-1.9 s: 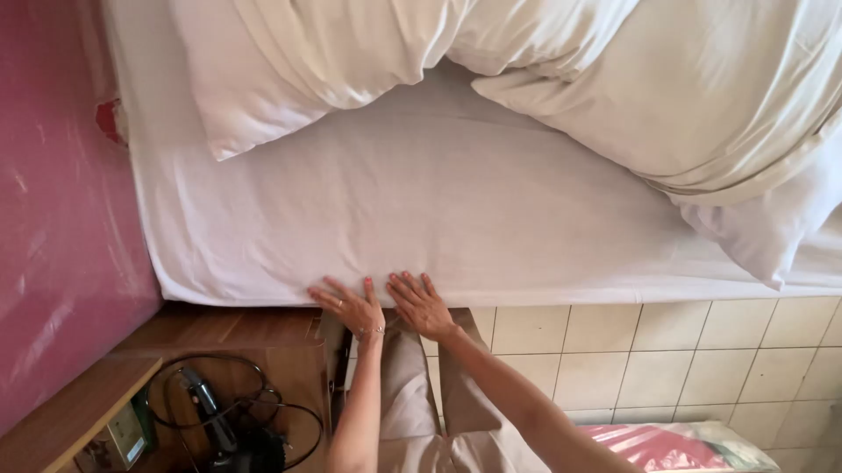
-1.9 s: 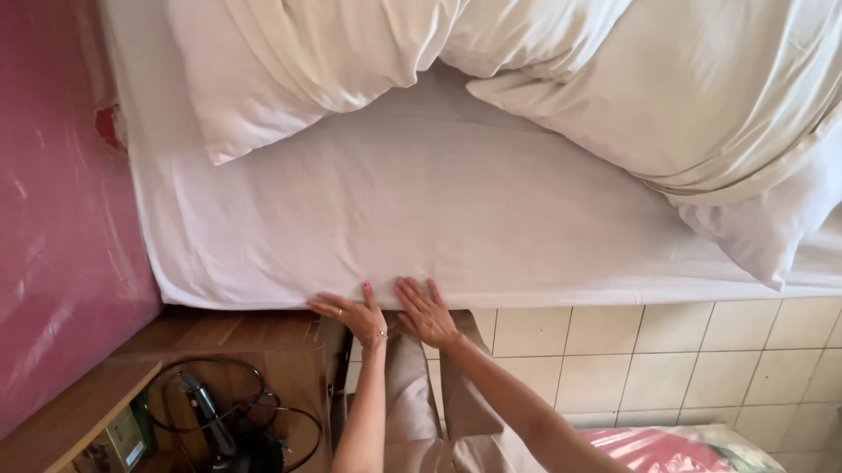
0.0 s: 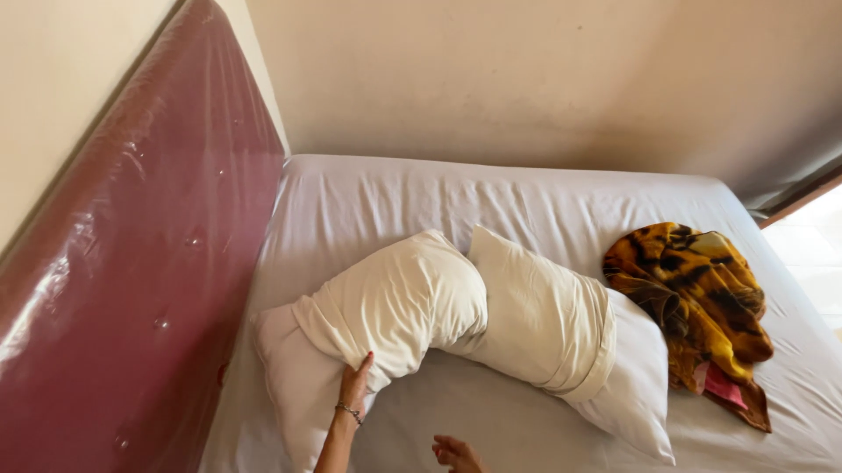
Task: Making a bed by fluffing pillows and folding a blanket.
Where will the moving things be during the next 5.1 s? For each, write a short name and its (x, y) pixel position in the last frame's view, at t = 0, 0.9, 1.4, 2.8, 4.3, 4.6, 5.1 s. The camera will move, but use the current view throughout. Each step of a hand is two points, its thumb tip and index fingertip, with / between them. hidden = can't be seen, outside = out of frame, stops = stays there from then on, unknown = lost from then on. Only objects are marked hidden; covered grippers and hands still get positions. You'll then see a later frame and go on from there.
white pillow in cream pillowcase: (372, 319) (414, 359) (409, 344) (410, 333) (443, 250) (435, 250) (432, 256)
left hand: (371, 351)/(368, 346) (421, 366)/(415, 341) (380, 342)/(363, 313) (409, 293)/(416, 277) (394, 329)/(401, 328) (399, 331)/(390, 335) (359, 306)/(342, 275)

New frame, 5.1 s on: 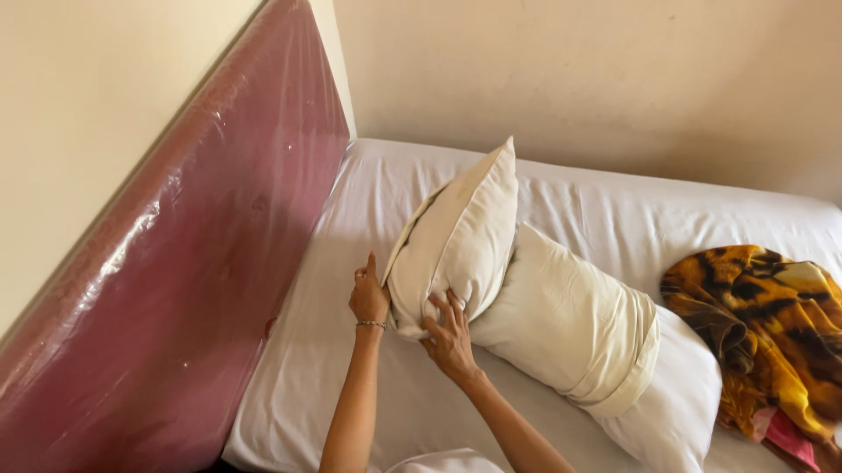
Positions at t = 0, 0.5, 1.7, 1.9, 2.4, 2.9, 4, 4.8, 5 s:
white pillow in cream pillowcase: (454, 243) (458, 244) (451, 271) (434, 279) (425, 279) (419, 294) (428, 295) (411, 274) (415, 272)
left hand: (380, 279)/(368, 250) (388, 275)/(385, 279) (389, 282)/(388, 264) (377, 251)/(381, 241) (392, 231)/(392, 227) (416, 224)/(418, 217) (441, 321)/(435, 283) (425, 294)/(413, 253) (427, 297)/(417, 258)
right hand: (422, 334)/(425, 321) (415, 333)/(415, 262) (418, 291)/(437, 244) (412, 313)/(416, 275) (406, 289)/(421, 250) (397, 290)/(410, 245) (437, 250)/(454, 226) (444, 328)/(436, 320) (423, 355)/(427, 351)

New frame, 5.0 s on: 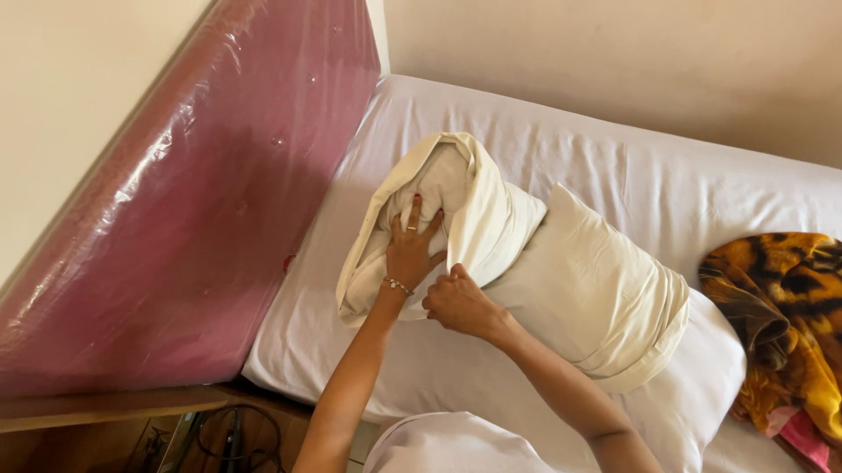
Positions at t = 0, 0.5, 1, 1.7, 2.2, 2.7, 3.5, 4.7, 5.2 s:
white pillow in cream pillowcase: (434, 226) (433, 248) (437, 262) (414, 294) (385, 300) (412, 300) (396, 268) (427, 298) (427, 298)
left hand: (445, 253)/(438, 211) (417, 281)/(392, 247) (341, 340)/(342, 324) (431, 279)/(373, 241) (271, 344)/(279, 341) (296, 368)/(314, 355) (383, 354)/(388, 345) (434, 264)/(433, 250) (427, 270)/(409, 247)
right hand: (435, 313)/(439, 309) (485, 182)/(484, 169) (501, 154)/(490, 143) (429, 247)/(422, 230) (425, 289)/(443, 257) (435, 258)/(467, 263) (447, 244)/(448, 244) (442, 261)/(451, 242) (451, 282)/(471, 262)

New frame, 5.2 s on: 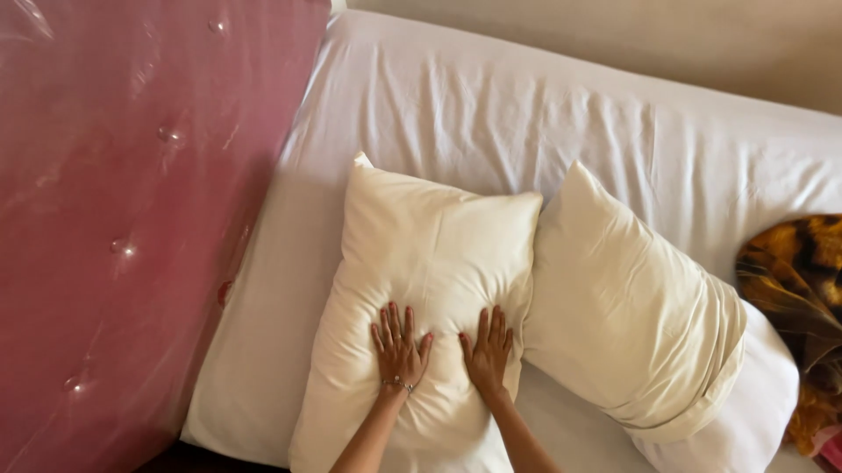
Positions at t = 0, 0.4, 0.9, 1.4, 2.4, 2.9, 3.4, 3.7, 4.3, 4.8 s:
white pillow in cream pillowcase: (421, 322) (421, 322) (421, 322) (421, 322) (421, 322) (421, 322) (421, 322) (413, 285) (402, 301) (386, 323)
left hand: (429, 315)/(405, 285) (439, 204)/(436, 183) (440, 179)/(415, 158) (441, 254)/(427, 227) (422, 358)/(393, 323) (390, 388)/(345, 366) (386, 435)/(337, 410) (383, 438)/(391, 439) (279, 429)/(309, 430) (268, 437)/(286, 447)
right hand: (460, 327)/(485, 301) (443, 202)/(446, 183) (470, 191)/(494, 176) (461, 254)/(479, 231) (437, 355)/(465, 327) (451, 406)/(490, 383) (435, 459)/(458, 414) (447, 450)/(444, 448) (498, 444)/(510, 436) (435, 380)/(463, 361)

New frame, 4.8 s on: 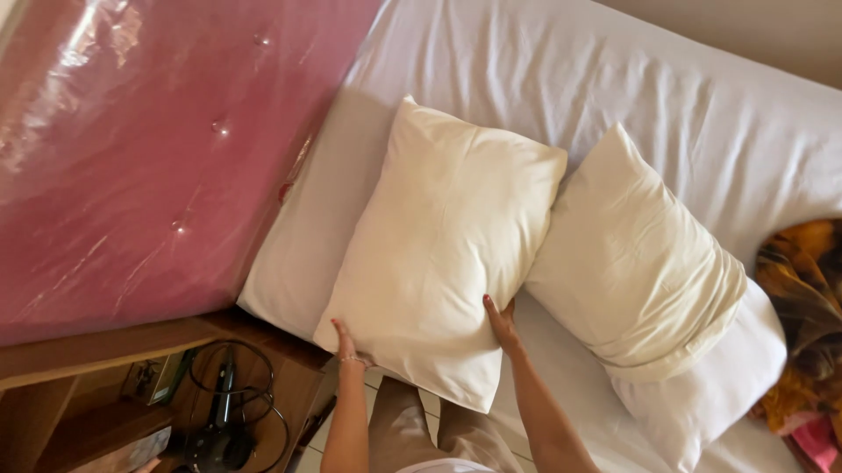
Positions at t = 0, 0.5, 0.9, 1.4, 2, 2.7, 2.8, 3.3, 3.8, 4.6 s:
white pillow in cream pillowcase: (441, 250) (425, 236) (390, 146) (383, 123) (387, 105) (387, 105) (387, 105) (397, 109) (404, 120) (404, 120)
left hand: (337, 320)/(347, 336) (345, 293)/(362, 288) (318, 218)/(334, 214) (312, 169)/(293, 177) (382, 133)/(369, 112) (355, 148)/(321, 139) (339, 162)/(300, 169) (319, 159)/(284, 178) (345, 129)/(317, 118) (447, 247)/(461, 238)
right hand: (483, 297)/(509, 289) (458, 259)/(456, 255) (432, 184)/(434, 178) (438, 180)/(462, 186) (387, 131)/(397, 104) (408, 114)/(425, 85) (423, 110)/(453, 88) (455, 84)/(472, 90) (362, 135)/(380, 99) (497, 182)/(493, 182)

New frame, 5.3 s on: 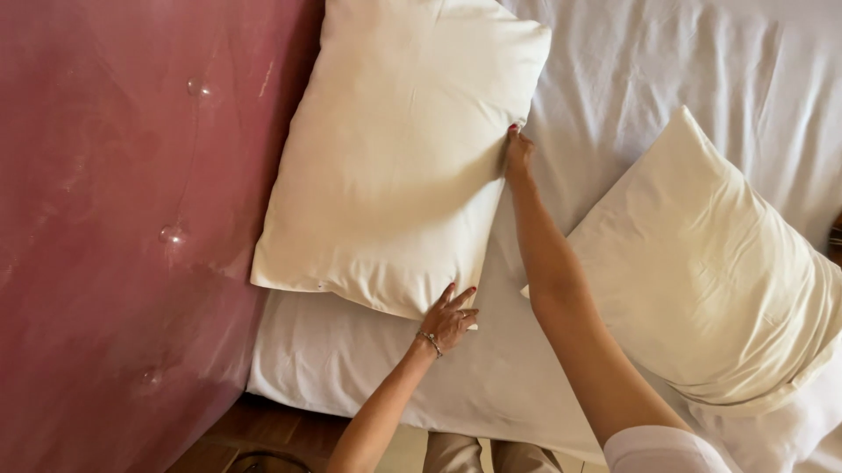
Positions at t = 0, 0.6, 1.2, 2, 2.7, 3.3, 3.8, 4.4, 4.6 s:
white pillow in cream pillowcase: (397, 151) (404, 160) (354, 196) stops
white pillow in cream pillowcase: (704, 289) (704, 289) (704, 289) (681, 298) (644, 379) (629, 375) (610, 348) (688, 405) (684, 396)
left hand: (468, 316)/(470, 321) (461, 354)/(466, 353) (448, 333)/(424, 296) (678, 450)/(701, 418) (671, 470)/(646, 435) (624, 418)/(610, 405) (593, 417)/(600, 393) outside outside
right hand: (509, 129)/(503, 135) (424, 279)/(437, 243) (631, 326)/(686, 310) (721, 376)/(741, 374) (809, 423)/(784, 403) outside outside outside unknown

